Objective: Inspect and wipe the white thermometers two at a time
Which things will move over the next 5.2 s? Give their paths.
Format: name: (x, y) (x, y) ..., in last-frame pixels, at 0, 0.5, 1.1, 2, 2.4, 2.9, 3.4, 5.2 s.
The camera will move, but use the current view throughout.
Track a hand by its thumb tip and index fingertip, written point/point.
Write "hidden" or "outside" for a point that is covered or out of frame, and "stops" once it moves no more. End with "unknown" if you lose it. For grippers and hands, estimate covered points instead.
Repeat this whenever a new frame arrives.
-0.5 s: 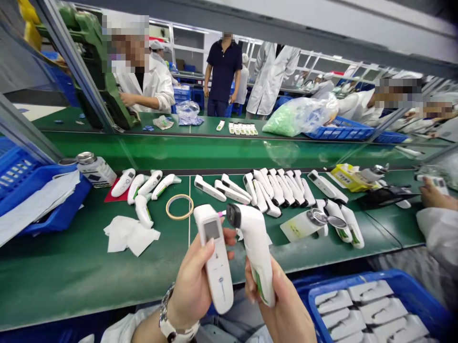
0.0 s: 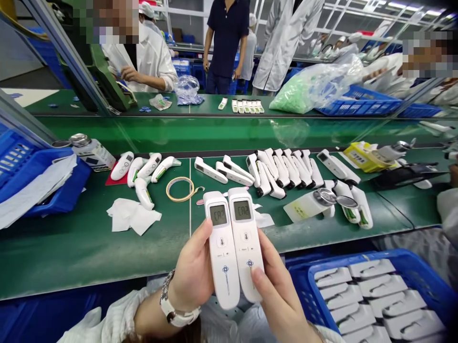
white infrared thermometer: (222, 250) (224, 243) (220, 238) (222, 234) (225, 239) (222, 231) (225, 239) outside
white infrared thermometer: (245, 244) (247, 240) (240, 237) (249, 237) (250, 239) (255, 236) (251, 236) hidden
left hand: (211, 215)/(239, 215) (209, 210)/(239, 209) (215, 209)/(232, 212) (235, 223)/(224, 206) (239, 236)/(232, 217) (226, 220)/(219, 201) (222, 216)/(228, 208) unknown
right hand: (256, 264)/(256, 229) (245, 274)/(253, 229) (245, 271)/(249, 235) (243, 254)/(246, 231) (242, 259)/(243, 236) (268, 245)/(247, 235) (256, 254)/(248, 227) outside

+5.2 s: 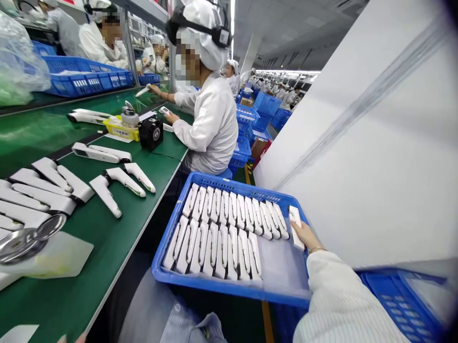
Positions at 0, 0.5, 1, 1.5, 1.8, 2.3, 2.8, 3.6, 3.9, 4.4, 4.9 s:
white infrared thermometer: (294, 229) (278, 221) hidden hidden hidden hidden hidden hidden hidden hidden hidden
white infrared thermometer: (297, 226) (284, 218) hidden hidden hidden hidden hidden hidden hidden hidden hidden
right hand: (288, 220)/(288, 219) (283, 213)/(285, 212) (240, 197)/(242, 188) outside outside unknown

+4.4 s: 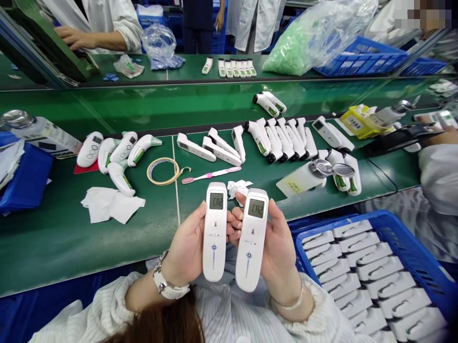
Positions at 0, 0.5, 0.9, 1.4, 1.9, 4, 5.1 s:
white infrared thermometer: (215, 232) (225, 218) (223, 220) (180, 205) (162, 204) (157, 192) (205, 209)
white infrared thermometer: (252, 239) (241, 220) (237, 219) (192, 206) (178, 206) (171, 193) (239, 211)
pink and white toothbrush: (211, 174) (211, 174) (211, 174) (210, 177) (199, 178) (175, 181) (175, 181)
pair of white infrared thermometers: (270, 104) (270, 104) (270, 104) (270, 104) (270, 104) (243, 145) (265, 189)
left hand: (208, 201)/(236, 215) (228, 220)/(219, 189) (238, 234)/(212, 192) (198, 217)/(181, 182) (166, 213)/(164, 182) (153, 181)/(166, 178) (205, 207)/(199, 193)
right hand: (266, 199)/(243, 196) (244, 217)/(241, 197) (235, 214)/(231, 193) (214, 177)/(208, 177) (211, 184)/(193, 172) (251, 172)/(247, 167) (234, 198)/(230, 192)

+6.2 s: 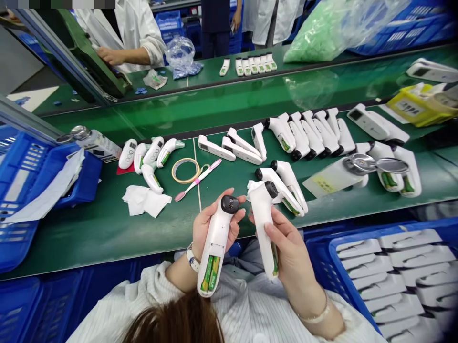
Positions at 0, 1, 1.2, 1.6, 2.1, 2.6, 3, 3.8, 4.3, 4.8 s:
white infrared thermometer: (216, 244) (217, 239) (227, 238) (219, 247) (221, 260) (209, 268) (218, 270) (215, 264) (216, 275) (211, 265)
white infrared thermometer: (265, 229) (257, 235) (263, 237) (262, 239) (254, 255) (233, 259) (238, 261) (240, 258) (242, 269) (236, 254)
crumpled white tissue: (253, 188) (253, 188) (253, 188) (253, 188) (253, 188) (260, 202) (254, 217) (394, 156) (258, 228) (259, 182)
left hand: (220, 203)/(232, 192) (211, 195)/(227, 206) (214, 202)/(228, 192) (207, 206)/(234, 202) (226, 287)/(243, 249) (209, 284)/(230, 256) (223, 291)/(236, 264) (203, 278)/(227, 252) (213, 290)/(232, 262) (207, 273)/(227, 243)
right hand: (262, 222)/(261, 206) (264, 225)/(251, 218) (262, 235)/(254, 218) (272, 239)/(254, 224) (261, 233)/(242, 243) (262, 202)/(258, 203) (256, 217)/(257, 219) (370, 171)/(358, 164) (258, 222)/(261, 228) (263, 197)/(263, 180)

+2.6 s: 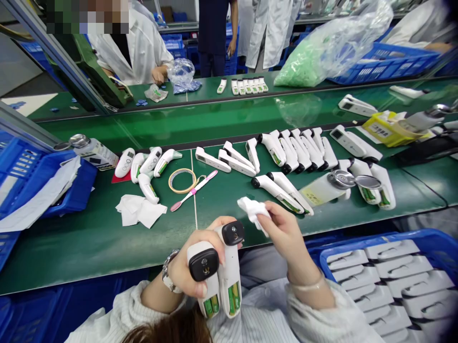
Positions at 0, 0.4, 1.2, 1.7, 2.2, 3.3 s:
white infrared thermometer: (207, 276) (215, 279) (212, 273) (214, 283) (209, 274) (228, 236)
white infrared thermometer: (230, 267) (234, 270) (236, 267) (238, 277) (232, 262) (245, 227)
crumpled white tissue: (254, 212) (249, 226) (369, 172) (254, 236) (254, 192) (261, 195)
left hand: (207, 291)/(226, 265) (220, 299)/(232, 272) (201, 287)/(224, 261) (211, 298)/(228, 270) (205, 281)/(223, 252) (206, 198)/(221, 199)
right hand: (257, 212)/(252, 212) (251, 226)/(252, 228) (350, 185)/(340, 177) (253, 231)/(255, 237) (257, 207)/(257, 191) (254, 225)/(241, 218)

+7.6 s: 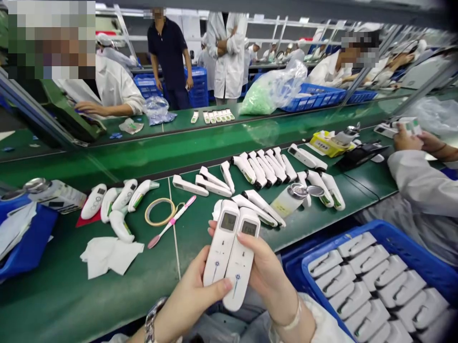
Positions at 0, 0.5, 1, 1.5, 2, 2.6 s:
pair of white infrared thermometers: (232, 253) (232, 263) (232, 267) (231, 264) (233, 262) (232, 257)
left hand: (233, 278)/(229, 251) (238, 301)/(241, 277) (217, 273)/(231, 293) (209, 260)/(233, 273) outside/(243, 285) (204, 260)/(227, 268)
right hand: (235, 231)/(220, 223) (248, 219)/(219, 220) (246, 220)/(215, 226) (244, 219)/(213, 226) (245, 217)/(217, 221) (260, 214)/(223, 217)

